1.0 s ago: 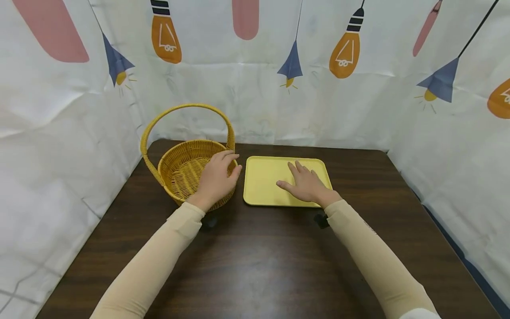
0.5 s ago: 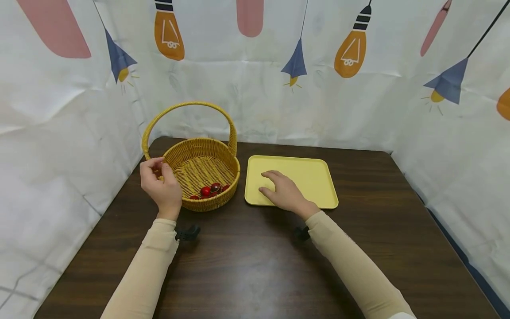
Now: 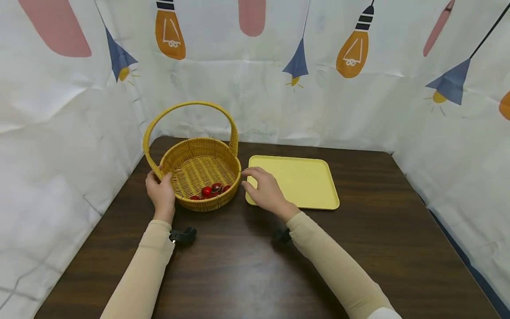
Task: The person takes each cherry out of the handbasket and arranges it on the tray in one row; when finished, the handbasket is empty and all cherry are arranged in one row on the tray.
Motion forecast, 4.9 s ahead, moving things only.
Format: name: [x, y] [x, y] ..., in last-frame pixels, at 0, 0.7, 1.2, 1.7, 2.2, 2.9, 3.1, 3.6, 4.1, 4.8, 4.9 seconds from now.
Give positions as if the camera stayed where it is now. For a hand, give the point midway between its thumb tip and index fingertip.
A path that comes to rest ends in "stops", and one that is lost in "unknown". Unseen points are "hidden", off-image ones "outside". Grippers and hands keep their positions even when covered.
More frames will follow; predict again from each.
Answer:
red cherry: [206, 191] [206, 191] [205, 192] [204, 184] [215, 171] [244, 168] [253, 167] [257, 175] [254, 181] stops
right hand: [234, 179] [196, 187] [192, 192] [190, 185] [202, 172] [233, 168] [241, 167] [247, 175] [244, 182] stops

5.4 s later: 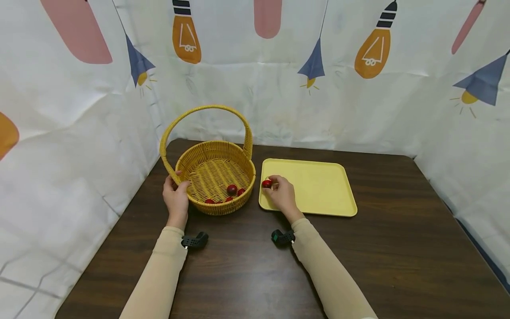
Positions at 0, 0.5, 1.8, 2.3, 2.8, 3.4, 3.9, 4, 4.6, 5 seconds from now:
dark red cherry: [232, 190] [232, 190] hidden hidden [233, 174] [250, 170] [269, 168] [272, 170] [279, 179] [276, 183]
right hand: [258, 185] [257, 172] [220, 190] [220, 194] [221, 176] [239, 170] [261, 168] [264, 169] [271, 178] [268, 183]

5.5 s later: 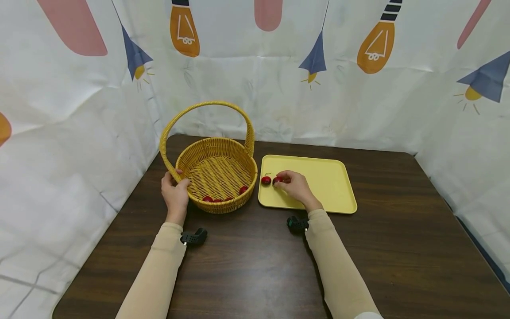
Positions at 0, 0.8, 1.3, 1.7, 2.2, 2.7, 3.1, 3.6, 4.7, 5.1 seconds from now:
red cherry: [243, 190] [243, 190] [243, 190] [243, 190] hidden hidden hidden [237, 176] [295, 166] [299, 174]
right hand: [269, 181] [270, 170] [242, 174] [226, 178] [230, 188] [224, 197] [223, 197] [225, 177] [284, 166] [291, 172]

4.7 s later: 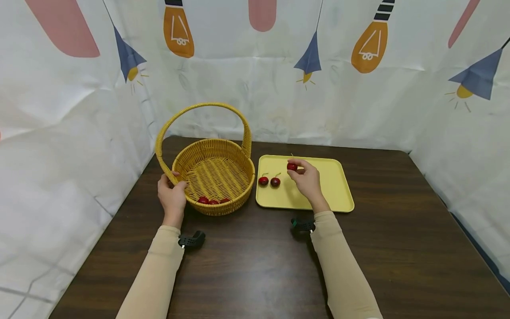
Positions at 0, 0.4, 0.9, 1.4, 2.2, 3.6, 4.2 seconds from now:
red cherry: [292, 166] [296, 174] [291, 181] stops
right hand: [281, 166] [287, 172] [282, 181] [279, 184] [279, 182] [217, 186] [207, 199]

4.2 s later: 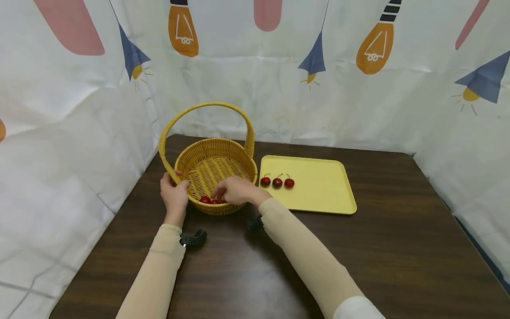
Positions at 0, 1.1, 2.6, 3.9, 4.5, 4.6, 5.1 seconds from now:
red cherry: [214, 201] [214, 188] [295, 165] [304, 179] [302, 183] stops
right hand: [209, 199] [201, 191] [283, 163] [296, 179] [293, 184] stops

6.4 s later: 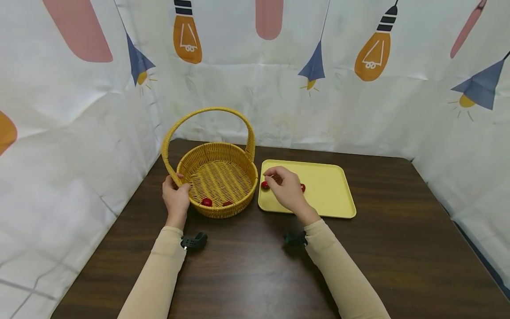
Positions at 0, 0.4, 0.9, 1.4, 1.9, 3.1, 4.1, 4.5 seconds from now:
red cherry: [206, 202] [206, 202] [206, 202] [206, 202] [205, 202] [238, 174] [299, 167] [310, 170]
right hand: [257, 177] [213, 192] [196, 197] [194, 201] [195, 206] [225, 176] [290, 165] [301, 168]

